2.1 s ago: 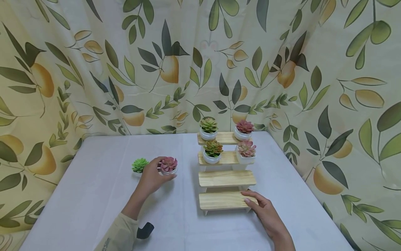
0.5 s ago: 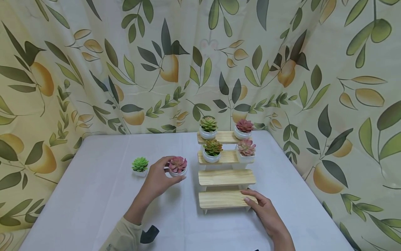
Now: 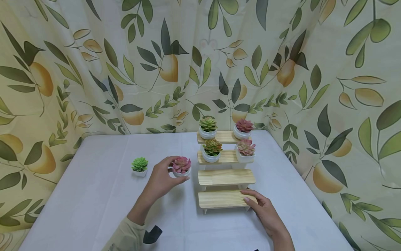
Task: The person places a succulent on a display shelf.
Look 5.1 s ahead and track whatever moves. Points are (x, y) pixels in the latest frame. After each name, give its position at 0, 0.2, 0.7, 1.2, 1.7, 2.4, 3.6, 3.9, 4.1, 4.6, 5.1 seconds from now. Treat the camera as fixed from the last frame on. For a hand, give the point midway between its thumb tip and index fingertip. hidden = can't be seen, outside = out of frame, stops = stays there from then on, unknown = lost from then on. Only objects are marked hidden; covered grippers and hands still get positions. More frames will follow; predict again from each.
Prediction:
pink succulent in round white pot: (181, 167) (182, 167) (183, 167) (186, 168) (191, 169) (198, 171) (212, 175) stops
left hand: (192, 168) (193, 167) (194, 168) (198, 169) (202, 170) (209, 172) (222, 177) stops

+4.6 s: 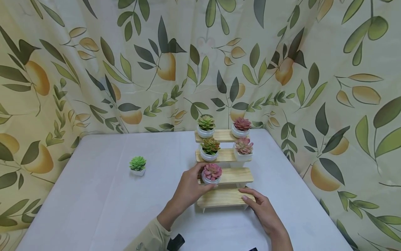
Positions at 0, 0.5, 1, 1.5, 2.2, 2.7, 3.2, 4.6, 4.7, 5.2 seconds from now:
left hand: (220, 175) (221, 174) (219, 174) (214, 175) (190, 178) (171, 179) (152, 180) (145, 165) stops

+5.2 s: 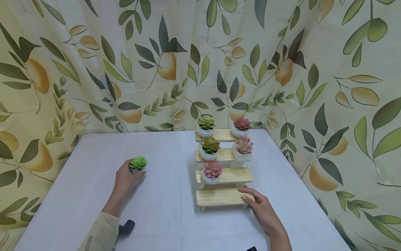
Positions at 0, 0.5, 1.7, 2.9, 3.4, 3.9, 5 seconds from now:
bright green succulent in white pot: (138, 165) (140, 164) (152, 171) (171, 182) (183, 187) (197, 192) (232, 196)
left hand: (146, 167) (149, 165) (163, 171) (184, 183) (195, 187) (208, 192) (244, 198)

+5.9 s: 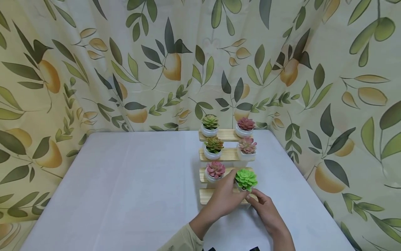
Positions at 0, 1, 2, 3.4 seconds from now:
bright green succulent in white pot: (245, 181) (249, 172) stops
left hand: (254, 181) (255, 171) (254, 172) (226, 212)

